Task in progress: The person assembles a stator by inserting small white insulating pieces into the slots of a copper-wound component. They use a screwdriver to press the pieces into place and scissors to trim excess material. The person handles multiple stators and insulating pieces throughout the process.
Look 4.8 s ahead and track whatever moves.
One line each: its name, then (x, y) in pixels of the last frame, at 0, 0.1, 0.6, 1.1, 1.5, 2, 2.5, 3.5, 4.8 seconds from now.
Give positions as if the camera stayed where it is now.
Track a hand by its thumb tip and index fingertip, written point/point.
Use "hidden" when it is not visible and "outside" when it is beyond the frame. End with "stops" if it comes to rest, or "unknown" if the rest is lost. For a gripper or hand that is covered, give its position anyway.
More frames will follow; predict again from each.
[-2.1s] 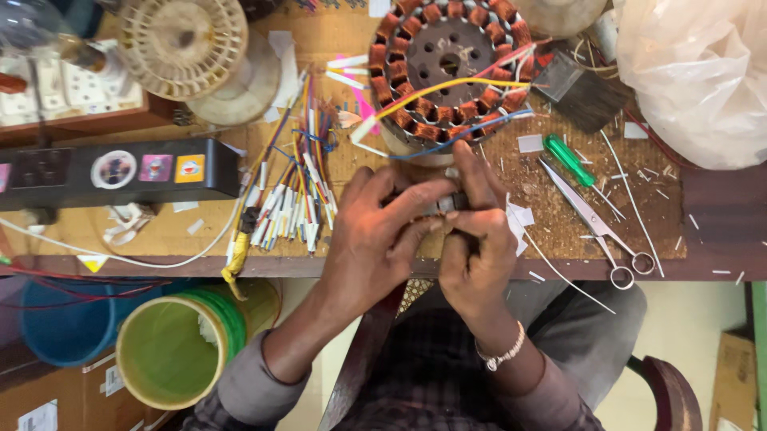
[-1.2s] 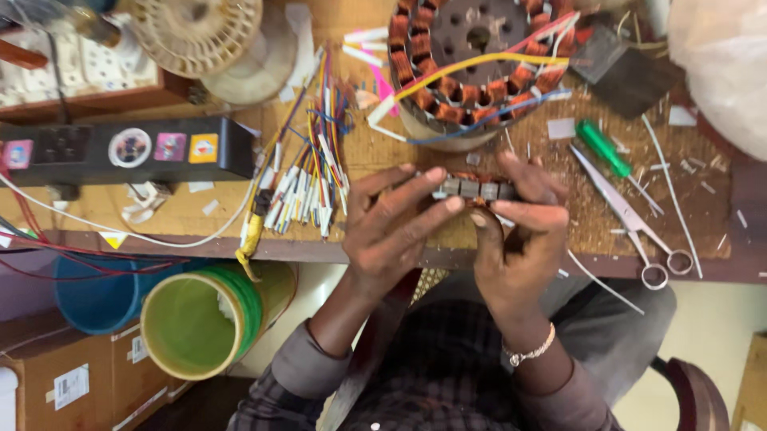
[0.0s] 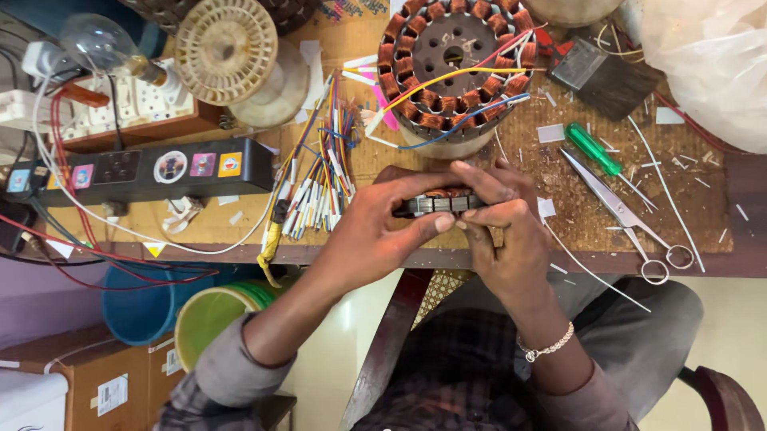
small copper-wound stator: (441, 204) (441, 208) (455, 187) (458, 171) stops
steel scissors: (626, 215) (626, 215) (626, 215) (626, 215) (626, 215) (626, 215) (626, 215) (627, 297) (527, 311)
small white insulating piece: hidden hidden hidden hidden hidden hidden (528, 249) (518, 289) (516, 255)
long thin white wire: (657, 168) (657, 168) (657, 168) (657, 168) (657, 168) (654, 177) (678, 134) (674, 123) (674, 123)
left hand: (448, 225)/(454, 178) (453, 225)/(461, 178) (452, 203)/(433, 161) (426, 207)/(363, 171) (500, 269)/(508, 254) (519, 276)/(526, 243) (506, 281)/(532, 252) (508, 284)/(513, 275) (513, 246)/(514, 246)
right hand: (452, 212)/(480, 212) (453, 217)/(483, 218) (559, 216)/(571, 204) (704, 242)/(713, 234) (606, 261)/(617, 256) (585, 224)/(591, 200) outside (563, 342)/(564, 309) (503, 385)/(493, 346)

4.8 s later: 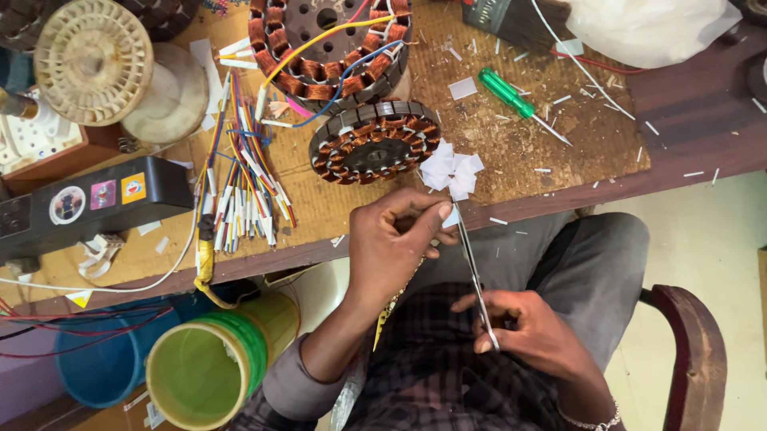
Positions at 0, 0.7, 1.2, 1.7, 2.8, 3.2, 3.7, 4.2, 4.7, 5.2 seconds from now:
steel scissors: (473, 269) (473, 272) (471, 270) (470, 273) (608, 230) (552, 224) (474, 254) (479, 263) (634, 125) (637, 110)
small white insulating piece: (451, 217) (451, 217) (449, 218) (444, 216) (496, 241) (479, 226) (455, 203) (445, 196) (442, 219) (450, 220)
left hand: (445, 208)/(449, 208) (445, 208)/(449, 209) (443, 207)/(446, 209) (440, 208)/(444, 208) (485, 247)/(490, 228) (468, 222)/(473, 212) (442, 202)/(449, 194) (435, 194)/(443, 190) (427, 217)/(440, 206) (437, 223)/(442, 216)
right hand: (473, 348)/(460, 312) (473, 352)/(456, 312) (471, 352)/(455, 312) (474, 353)/(458, 316) (505, 243)/(523, 224) (512, 305)/(492, 253) (474, 346)/(461, 307) (484, 330)/(481, 312) (655, 184)/(683, 157) (462, 225)/(462, 205)

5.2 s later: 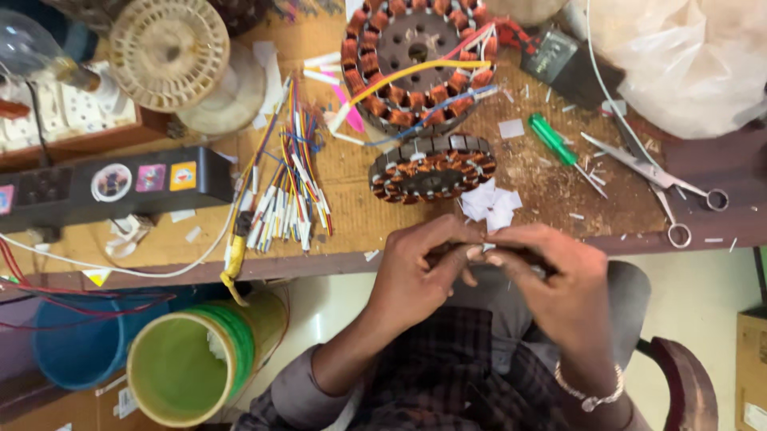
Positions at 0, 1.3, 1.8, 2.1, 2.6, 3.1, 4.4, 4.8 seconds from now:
small white insulating piece: (487, 248) (506, 193) (540, 212) (551, 204) (518, 196) (508, 209) (508, 240) (495, 227)
left hand: (475, 250)/(480, 244) (496, 199)/(499, 184) (531, 220)/(532, 205) (555, 211)/(557, 194) (510, 205)/(525, 191) (501, 221)/(502, 207) (495, 239)/(495, 238) (479, 231)/(477, 228)
right hand: (496, 254)/(499, 235) (512, 201)/(514, 186) (534, 229)/(539, 200) (568, 201)/(571, 181) (511, 207)/(519, 183) (507, 221)/(516, 203) (514, 245)/(531, 235) (508, 233)/(521, 216)

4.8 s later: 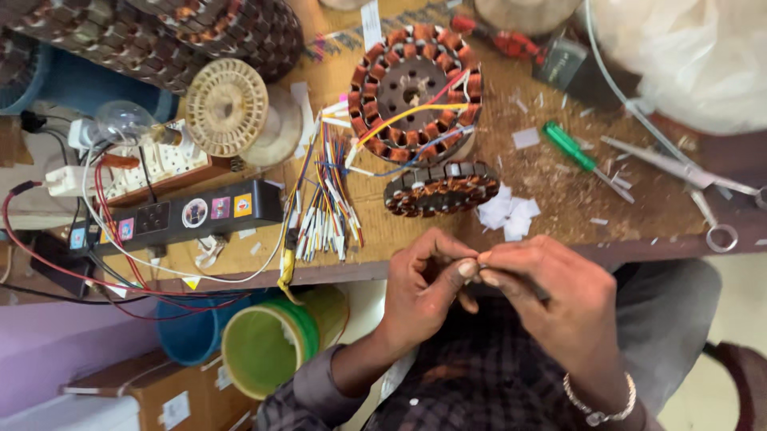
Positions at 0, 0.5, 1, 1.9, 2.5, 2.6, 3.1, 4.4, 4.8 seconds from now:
small copper-wound stator: (441, 189) (441, 189) (441, 189) (443, 193) (442, 192) (440, 193) (445, 215) (451, 231) (456, 231)
small white insulating piece: (478, 265) (458, 246) (447, 238) (478, 183) (467, 182) (468, 185) (455, 220) (447, 248) (455, 246)
left hand: (469, 266)/(469, 264) (447, 251)/(446, 243) (438, 246)/(435, 229) (432, 233)/(426, 203) (429, 220)/(413, 187) (430, 220)/(411, 184) (448, 233)/(435, 193) (444, 256)/(448, 207) (454, 256)/(457, 207)
right hand: (484, 272)/(494, 257) (464, 242)/(472, 236) (458, 247)/(466, 235) (484, 185)/(492, 181) (485, 183)/(480, 176) (484, 185)/(480, 179) (462, 215)/(464, 212) (459, 251)/(460, 242) (473, 256)/(465, 244)

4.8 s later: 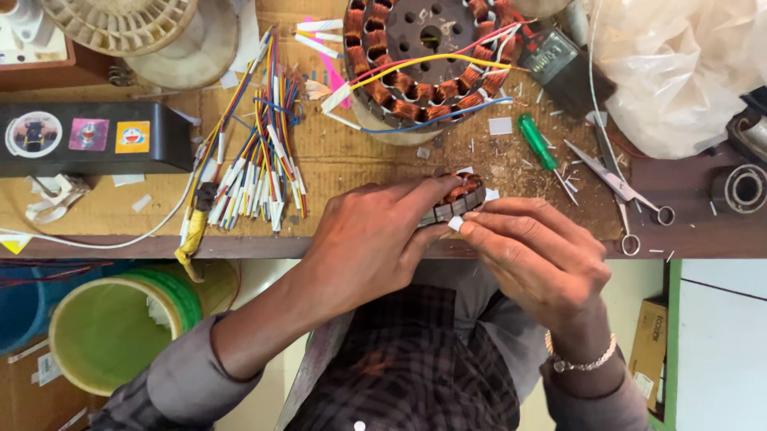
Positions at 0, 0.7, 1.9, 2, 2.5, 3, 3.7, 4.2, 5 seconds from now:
small copper-wound stator: (439, 202) (451, 195) (445, 182) (453, 178) (449, 175) (455, 172) (444, 212) (449, 207) (434, 173)
small white insulating piece: (455, 223) (483, 216) (480, 204) (477, 193) (457, 186) (459, 182) (449, 233) (445, 221) (444, 187)
left hand: (446, 233)/(461, 177) (449, 227)/(457, 200) (451, 220)/(448, 193) (444, 208)/(446, 184) (445, 213)/(431, 168) (448, 222)/(435, 162) (413, 218)/(431, 191) (413, 221)/(428, 194) (428, 200)/(422, 158)
right hand: (472, 236)/(474, 223) (503, 251)/(496, 224) (486, 205)/(487, 204) (482, 194)/(484, 194) (475, 192)/(465, 188) (468, 176)/(464, 185) (456, 232)/(456, 177) (454, 228)/(463, 192) (456, 206)/(449, 196)

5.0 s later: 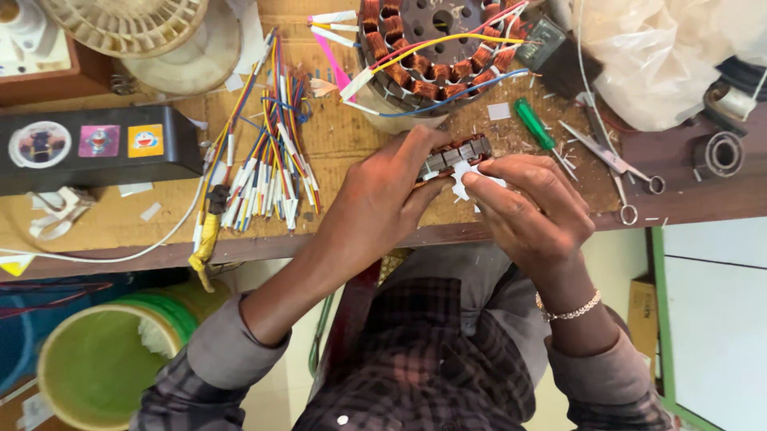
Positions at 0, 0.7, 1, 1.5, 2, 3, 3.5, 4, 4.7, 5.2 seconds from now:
small copper-wound stator: (446, 159) (451, 151) (459, 159) (463, 163) (457, 197) (444, 196) (448, 197) (448, 199) (436, 188) (442, 185)
small white insulating piece: (461, 169) (468, 156) (474, 163) (479, 171) (464, 217) (453, 224) (457, 228) (459, 224) (455, 219) (449, 200)
left hand: (445, 183)/(438, 142) (451, 174)/(457, 130) (455, 182)/(467, 139) (453, 188)/(467, 145) (444, 239)/(460, 183) (458, 223)/(441, 186) (465, 228)/(456, 178) (462, 223)/(453, 184) (456, 219)/(439, 184) (448, 203)/(425, 172)
right hand: (471, 187)/(469, 175) (489, 174)/(475, 158) (493, 181)/(483, 169) (487, 186)/(484, 171) (463, 225)/(481, 177) (453, 234)/(466, 188) (456, 234)/(473, 191) (457, 224)/(475, 188) (450, 217)/(462, 184) (446, 205)/(473, 161)

